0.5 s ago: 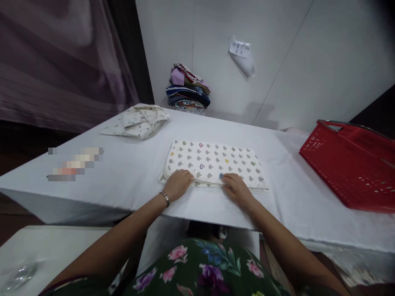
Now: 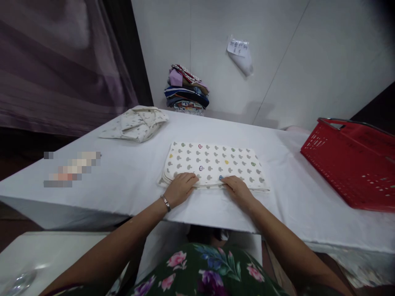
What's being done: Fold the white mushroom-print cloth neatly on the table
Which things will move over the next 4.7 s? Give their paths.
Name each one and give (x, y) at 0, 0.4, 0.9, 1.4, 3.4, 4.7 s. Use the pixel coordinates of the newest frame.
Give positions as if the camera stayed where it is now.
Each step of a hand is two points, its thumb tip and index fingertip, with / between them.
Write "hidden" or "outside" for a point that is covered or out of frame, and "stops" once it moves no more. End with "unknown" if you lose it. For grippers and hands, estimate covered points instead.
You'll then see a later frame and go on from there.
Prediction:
left hand: (193, 186)/(199, 182) (201, 184)/(203, 186) (200, 185)/(203, 185) (185, 188)/(187, 186) unknown
right hand: (225, 185)/(220, 181) (226, 185)/(219, 183) (226, 185)/(221, 185) (229, 190)/(220, 187) (246, 150)/(249, 153) (229, 151)/(231, 145)

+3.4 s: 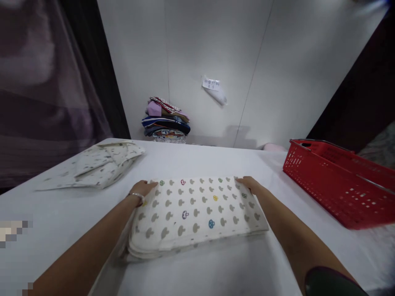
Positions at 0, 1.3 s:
right hand: (235, 179)/(239, 181) (218, 182)/(218, 174)

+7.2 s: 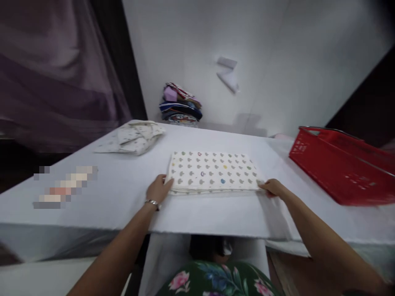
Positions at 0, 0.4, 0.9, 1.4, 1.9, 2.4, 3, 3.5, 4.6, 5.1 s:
left hand: (171, 179)/(166, 177) (170, 181)/(166, 178) (170, 185)/(166, 178) (184, 184)/(181, 173) unknown
right hand: (257, 185)/(265, 189) (258, 187)/(265, 190) (260, 186)/(265, 183) (251, 183)/(249, 175) (245, 189)/(243, 180) (248, 180)/(245, 174) (242, 173)/(240, 170) (240, 167)/(242, 163) (250, 165)/(252, 164) (252, 175)/(255, 178)

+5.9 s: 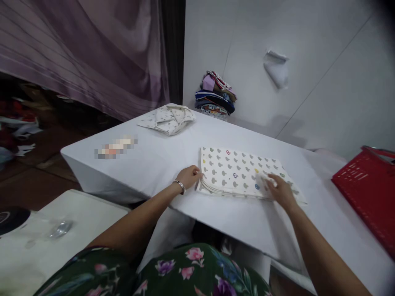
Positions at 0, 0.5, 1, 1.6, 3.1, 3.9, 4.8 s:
white mushroom-print cloth: (246, 173) (245, 175) (242, 174) (242, 174) (242, 172) (239, 173) (234, 175)
left hand: (203, 174)/(199, 172) (197, 166)/(197, 166) (199, 157)/(201, 159) (199, 157)/(201, 159) (210, 153)/(211, 147) (210, 156)/(209, 150) (209, 156)/(209, 150)
right hand: (268, 181)/(268, 175) (204, 192)/(204, 177) (206, 191)/(204, 180) (215, 175)/(214, 174) (204, 189)/(200, 181) (228, 168)/(232, 161) (249, 157)/(254, 154)

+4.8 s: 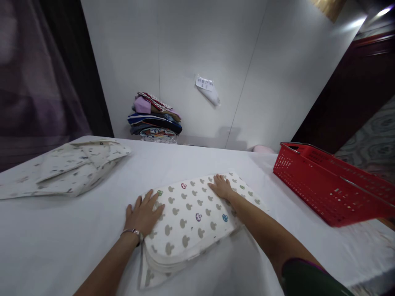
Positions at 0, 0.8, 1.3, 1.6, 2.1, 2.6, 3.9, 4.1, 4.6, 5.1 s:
white mushroom-print cloth: (201, 214) (201, 214) (201, 213) (202, 213) (203, 211) (201, 205) (206, 208) stops
right hand: (211, 182)/(215, 175) (240, 182)/(243, 181) (249, 198)/(252, 197) (250, 195)/(254, 194) (261, 200)/(263, 206) (265, 202)/(266, 205) (253, 220)/(247, 214) stops

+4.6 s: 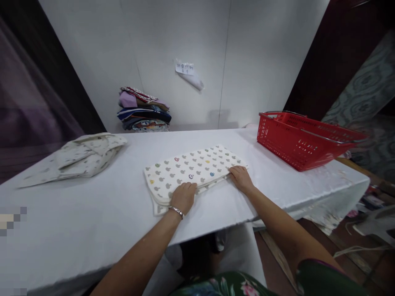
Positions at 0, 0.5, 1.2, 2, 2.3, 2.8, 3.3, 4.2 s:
white mushroom-print cloth: (193, 171) (194, 171) (199, 172) (198, 173) (196, 173) (197, 173) (198, 174) (202, 173)
left hand: (193, 189)/(195, 188) (197, 195)/(197, 191) (177, 208)/(178, 203) (169, 209)/(170, 205) (168, 206)/(169, 204) (171, 209)/(171, 203) (166, 208)/(166, 208) (150, 180)/(147, 177)
right hand: (231, 174)/(227, 171) (231, 175)/(227, 173) (231, 178)/(229, 175) (228, 178)/(224, 173) (190, 197)/(185, 193) (182, 202)/(178, 199) (181, 205)/(176, 204) (181, 209)/(170, 208)

